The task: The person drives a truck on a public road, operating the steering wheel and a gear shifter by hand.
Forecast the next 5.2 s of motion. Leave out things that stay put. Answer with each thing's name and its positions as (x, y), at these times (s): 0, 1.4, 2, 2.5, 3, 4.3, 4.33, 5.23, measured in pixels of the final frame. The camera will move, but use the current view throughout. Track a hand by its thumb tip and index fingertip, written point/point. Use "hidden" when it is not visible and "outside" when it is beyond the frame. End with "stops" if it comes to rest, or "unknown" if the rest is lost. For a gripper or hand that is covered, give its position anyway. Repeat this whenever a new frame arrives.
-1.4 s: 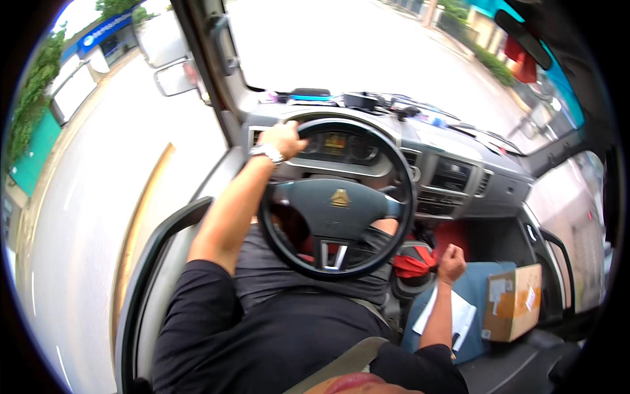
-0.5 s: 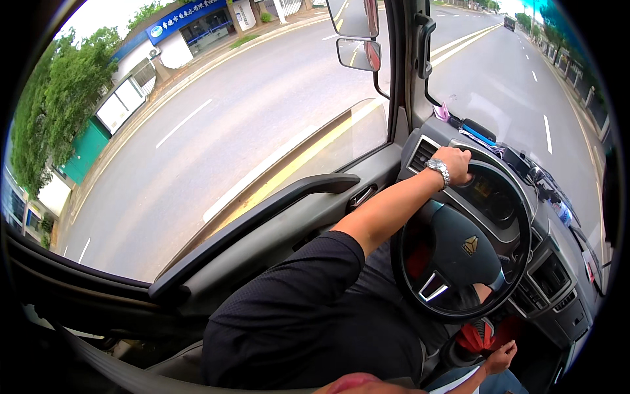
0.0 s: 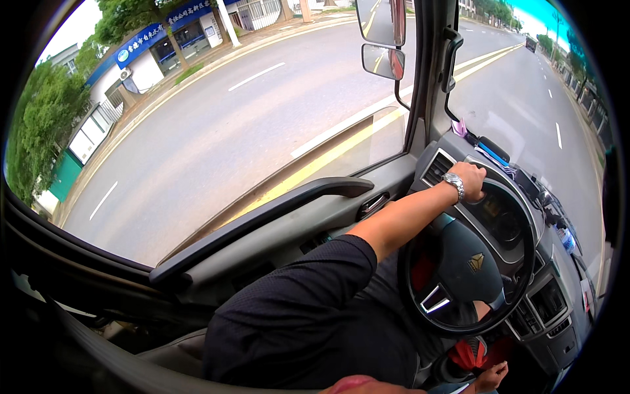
black steering wheel: (467, 256) (481, 260) (480, 265) (485, 266) (484, 273) (478, 263) (478, 264) (483, 270)
left hand: (482, 196)/(476, 179) (503, 204)/(500, 188) (500, 206)/(499, 190) (507, 209)/(504, 191) (503, 212)/(503, 195) (480, 202)/(471, 187) (480, 202)/(471, 186) (511, 195)/(501, 189)
right hand: (506, 361)/(505, 362) (505, 361)/(502, 363) (503, 367)/(500, 369) (505, 368)/(503, 371) (504, 372)/(502, 374) (502, 362)/(500, 364) stops

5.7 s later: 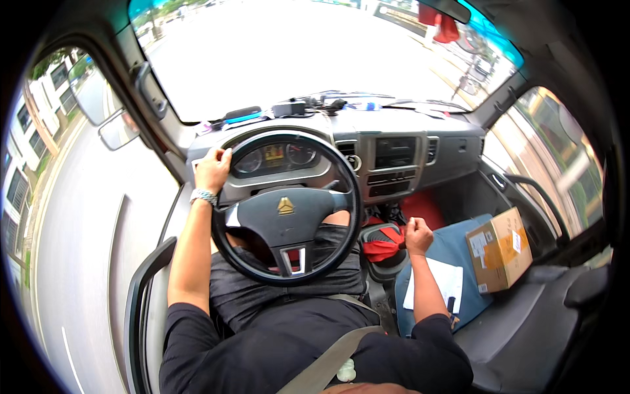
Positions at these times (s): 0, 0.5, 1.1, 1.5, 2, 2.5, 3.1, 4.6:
black steering wheel: (285, 208) (277, 204) (279, 210) (280, 212) (287, 206) (284, 208) (288, 206) (300, 207)
left hand: (229, 149)/(223, 153) (221, 154)/(211, 159) (228, 157)/(218, 164) (230, 153)/(219, 161) (249, 140)/(234, 148) (253, 140)/(239, 147) (264, 133)/(249, 137) (275, 129)/(260, 135)

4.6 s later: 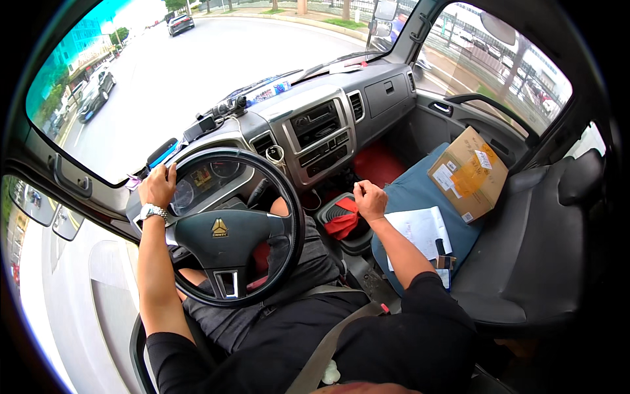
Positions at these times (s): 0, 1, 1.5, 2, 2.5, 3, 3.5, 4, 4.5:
black steering wheel: (230, 229) (217, 230) (211, 236) (214, 237) (213, 234) (213, 234) (213, 229) (210, 235) (223, 228)
gear shifter with red cloth: (362, 205) (358, 208) (356, 216) (357, 214) (356, 212) (357, 213) (349, 207) (354, 213) (353, 207)
left hand: (174, 165)/(164, 176) (162, 172)/(155, 184) (144, 198)/(144, 206) (145, 216)/(143, 220) (146, 200)/(144, 207) (154, 188)/(149, 199) (159, 178)/(154, 190) (159, 180)/(153, 192) (163, 174)/(157, 186)
right hand: (357, 184)/(360, 186) (354, 187)/(357, 190) (352, 193)/(355, 196) (352, 192)/(355, 195) (352, 191)/(355, 193) (352, 191)/(354, 193) (346, 190)/(350, 191) (349, 194)/(353, 195) (349, 186)/(352, 190)

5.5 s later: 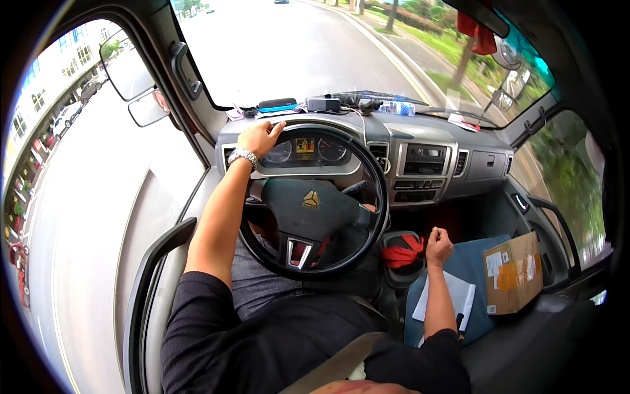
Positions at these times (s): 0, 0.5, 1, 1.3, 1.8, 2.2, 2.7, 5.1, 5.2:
black steering wheel: (310, 199) (308, 201) (310, 201) (314, 201) (310, 200) (309, 201) (304, 206) (295, 207) (290, 212)
left hand: (285, 124)/(270, 133) (256, 163)/(247, 165) (247, 186)/(240, 184) (250, 197)/(246, 199) (244, 202)/(246, 196) (244, 202)/(243, 200) (242, 204)/(242, 205) (252, 140)/(243, 153) (244, 148)/(238, 160)
right hand: (436, 228)/(436, 231) (435, 228)/(436, 231) (436, 226)/(436, 230) (438, 223)/(438, 227) (435, 226)/(435, 229) (435, 225)/(435, 228) (430, 226)/(431, 229) (377, 165)/(377, 162) (363, 160)/(366, 152)

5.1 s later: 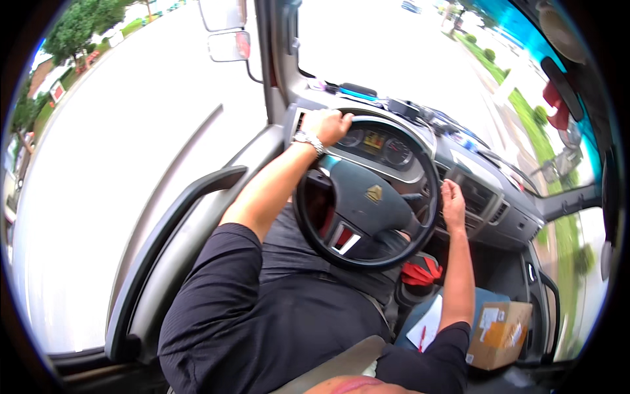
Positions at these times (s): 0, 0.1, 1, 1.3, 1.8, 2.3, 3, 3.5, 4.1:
black steering wheel: (366, 192) (362, 195) (369, 190) (381, 192) (389, 194) (391, 194) (392, 194) (397, 197) (398, 198)
left hand: (352, 117)/(335, 124) (344, 120)/(330, 129) (312, 202)/(291, 173) (332, 229)/(303, 199) (341, 232)/(312, 201) (333, 183)/(312, 169) (349, 148)/(337, 139) (371, 133)/(359, 122) (372, 135)/(357, 123)
right hand: (444, 184)/(443, 182) (437, 175)/(439, 169) (429, 178)/(431, 177) (437, 190)/(438, 190) (438, 223)/(438, 218) (417, 247)/(421, 243) (447, 201)/(456, 195) (451, 187)/(445, 185) (448, 209)/(444, 208)

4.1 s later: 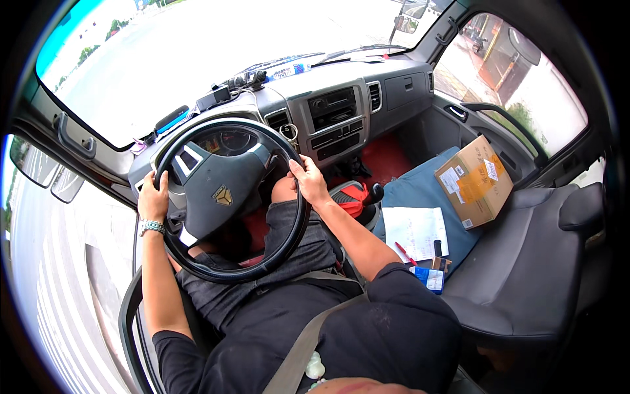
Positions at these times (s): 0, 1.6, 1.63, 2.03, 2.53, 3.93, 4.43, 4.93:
black steering wheel: (232, 200) (194, 239) (194, 242) (170, 266) (220, 202) (253, 204) (238, 234) (205, 222)
left hand: (164, 173)/(153, 172) (137, 199)/(131, 203) (138, 200)/(132, 204) (115, 239)/(111, 244) (160, 172)/(150, 174) (256, 265)/(266, 272) (175, 222)/(164, 211) (184, 275)/(176, 273)
right hand: (291, 161)/(291, 159) (277, 253)/(275, 250) (278, 256)/(276, 252) (247, 263)/(246, 261) (293, 222)/(288, 221) (351, 277)/(350, 268) (322, 318)/(312, 305) (285, 314)/(270, 302)

